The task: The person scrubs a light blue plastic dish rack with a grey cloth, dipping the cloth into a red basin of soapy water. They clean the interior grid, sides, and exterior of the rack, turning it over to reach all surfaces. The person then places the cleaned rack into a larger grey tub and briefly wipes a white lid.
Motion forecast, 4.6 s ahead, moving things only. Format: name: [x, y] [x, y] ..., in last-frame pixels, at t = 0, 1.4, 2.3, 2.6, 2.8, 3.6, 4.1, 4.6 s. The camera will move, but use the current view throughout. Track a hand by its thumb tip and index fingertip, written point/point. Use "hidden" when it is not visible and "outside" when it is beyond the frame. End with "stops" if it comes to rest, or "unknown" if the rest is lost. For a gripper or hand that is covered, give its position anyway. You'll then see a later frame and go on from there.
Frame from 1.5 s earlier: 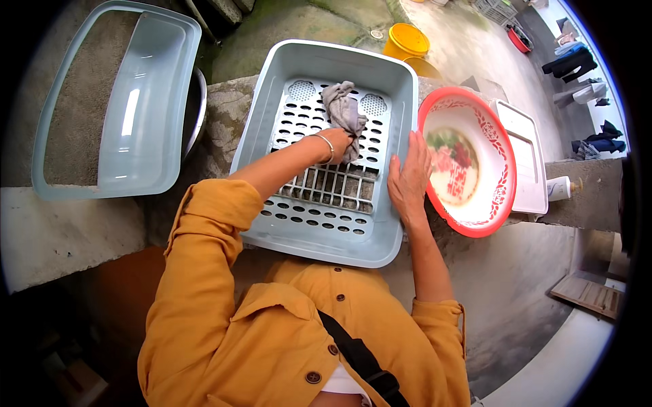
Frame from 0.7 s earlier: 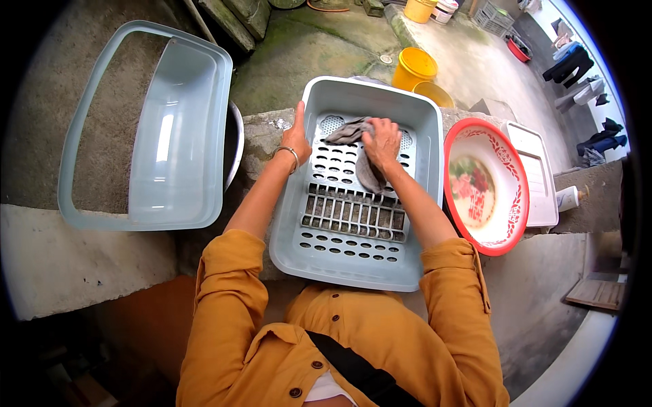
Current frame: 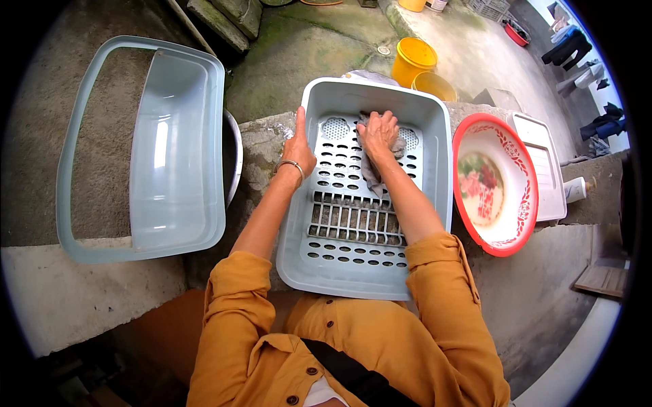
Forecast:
grey cloth: [372, 161] [345, 170] [379, 148] [379, 150] [391, 162] [388, 162] stops
left hand: [305, 153]/[298, 107] [299, 150]/[289, 106] [299, 150]/[291, 106] [294, 150]/[288, 106] [298, 150]/[293, 105] [297, 149]/[292, 106] [292, 147]/[288, 105] [297, 148]/[290, 105]
right hand: [363, 125]/[372, 119] [320, 183]/[317, 180] [369, 124]/[368, 119] [372, 125]/[374, 120] [401, 128]/[406, 128] [388, 133]/[396, 121] [391, 127]/[394, 124] [390, 133]/[404, 121]

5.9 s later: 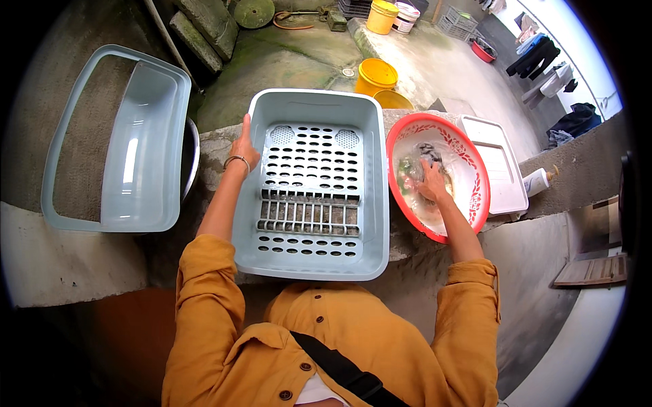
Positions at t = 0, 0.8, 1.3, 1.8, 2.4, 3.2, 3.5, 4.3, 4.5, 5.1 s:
grey cloth: [429, 158] [343, 124] [339, 146] [307, 142] [344, 144] [283, 121] [349, 129] [263, 123] [259, 113] [248, 124]
left hand: [248, 152]/[245, 114] [254, 154]/[245, 114] [254, 156]/[246, 116] [255, 158]/[246, 117] [257, 156]/[251, 116] [252, 157]/[244, 121] [254, 157]/[246, 120] [250, 153]/[236, 121] [252, 136]/[237, 122] [229, 125]/[243, 119]
right hand: [413, 181]/[423, 155] [331, 128]/[341, 101] [337, 160]/[332, 146] [293, 150]/[280, 142] [343, 137]/[346, 131] [281, 117]/[297, 117] [361, 125]/[367, 139] [262, 127]/[265, 113] [255, 119]/[261, 106] [243, 126]/[246, 111]

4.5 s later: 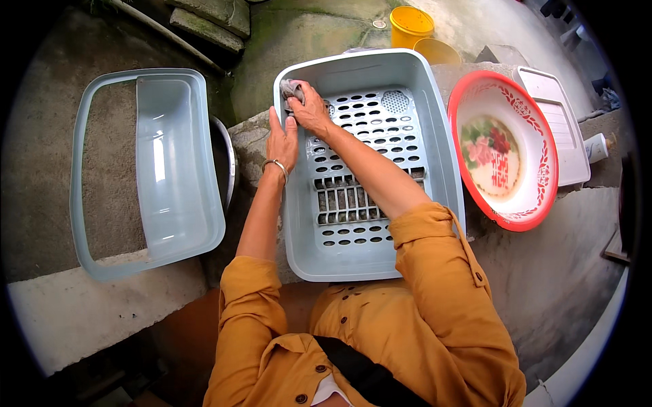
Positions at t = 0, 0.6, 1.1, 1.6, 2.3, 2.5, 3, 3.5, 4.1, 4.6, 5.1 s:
grey cloth: [292, 94] [283, 109] [286, 119] [257, 95] [393, 65] [408, 71] [439, 180] [541, 116] [483, 135] [483, 90] [410, 61]
left hand: [290, 121]/[269, 109] [260, 119]/[275, 105] [281, 143]/[278, 128] [295, 175]/[288, 150] [295, 170]/[284, 145] [294, 170]/[283, 144] [296, 167]/[287, 141] [291, 155]/[279, 134] [297, 225]/[272, 204] [293, 211]/[278, 196] [292, 213]/[275, 194]
right hand: [289, 101]/[293, 85] [277, 113]/[277, 95] [277, 137]/[273, 117] [251, 105]/[258, 88] [390, 38]/[408, 38] [414, 53]/[428, 58] [463, 166]/[470, 161] [584, 124]/[572, 107] [479, 147]/[480, 122] [474, 92]/[474, 82] [397, 86]/[400, 85]

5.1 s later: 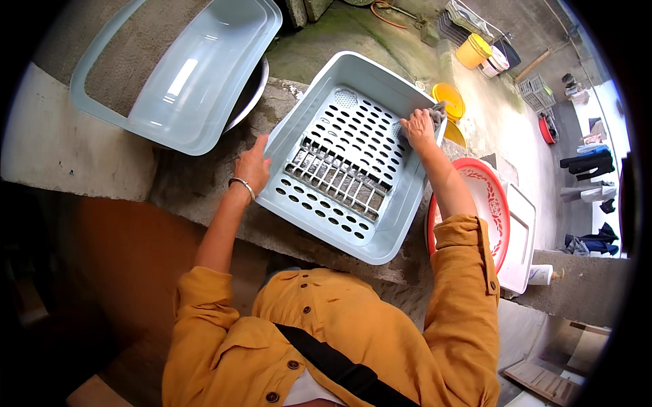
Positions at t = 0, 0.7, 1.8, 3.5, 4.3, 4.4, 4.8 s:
grey cloth: [432, 116] [345, 234] [262, 158] [394, 233] [297, 191] [272, 178] [327, 224]
left hand: [267, 160]/[265, 136] [266, 153]/[266, 131] [284, 131]/[293, 131] [265, 146]/[274, 120] stops
right hand: [409, 126]/[411, 127] [347, 247]/[348, 238] [253, 176]/[254, 158] [405, 235]/[395, 236] [307, 196]/[303, 187] [274, 183]/[273, 173] [332, 230]/[330, 230]

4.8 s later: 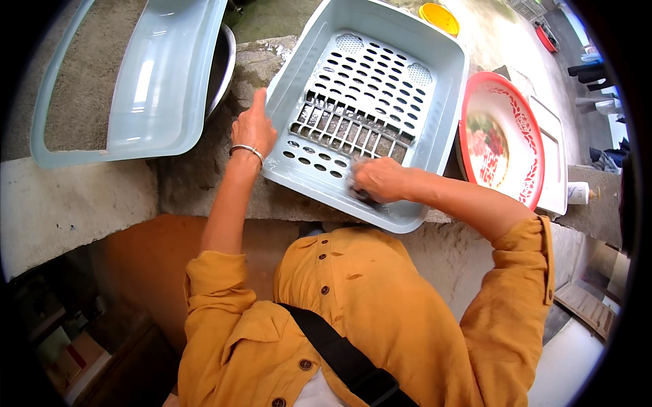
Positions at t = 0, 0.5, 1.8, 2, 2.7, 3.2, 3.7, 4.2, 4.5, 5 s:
grey cloth: [360, 180] [281, 162] [300, 76] [297, 86] [366, 37] [427, 122] [329, 117] [380, 143] [436, 118] [485, 121]
left hand: [265, 122]/[263, 92] [260, 126]/[256, 95] [261, 127]/[260, 90] [262, 125]/[260, 88] [262, 128]/[262, 90] [266, 124]/[262, 98] [269, 123]/[266, 91] [269, 122]/[265, 101] [269, 120]/[262, 91] [303, 168]/[303, 160]
right hand: [367, 186]/[365, 185] [289, 171]/[290, 166] [297, 79]/[307, 72] [296, 69]/[297, 69] [377, 45]/[373, 45] [412, 140]/[417, 140] [344, 130]/[335, 125] [395, 158]/[383, 155] [448, 115]/[437, 107] [487, 122]/[494, 114]

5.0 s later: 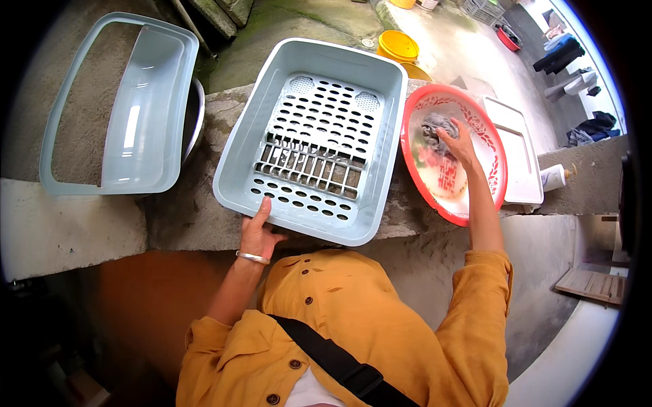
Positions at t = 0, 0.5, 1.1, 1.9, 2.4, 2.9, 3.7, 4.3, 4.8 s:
light blue plastic dish rack: [318, 140] [315, 138] [317, 139] [319, 142] [316, 133] [325, 102] [265, 105] [241, 108] [244, 109]
grey cloth: [439, 132] [427, 137] [317, 100] [302, 132] [442, 108] [426, 146] [407, 96] [305, 108] [259, 45]
left hand: [264, 198]/[268, 193] [266, 193]/[258, 176] [232, 159]/[228, 123] [224, 154]/[231, 118] [390, 215]/[363, 166] [314, 150]/[318, 108] [173, 119]/[181, 97] [152, 108]/[157, 108] [151, 110]/[156, 108]
right hand: [440, 133]/[447, 124] [420, 154]/[423, 136] [315, 103]/[316, 95] [307, 137]/[304, 126] [455, 85]/[447, 91] [426, 146]/[429, 133] [408, 93]/[409, 85] [301, 109]/[302, 98] [256, 57]/[258, 40]

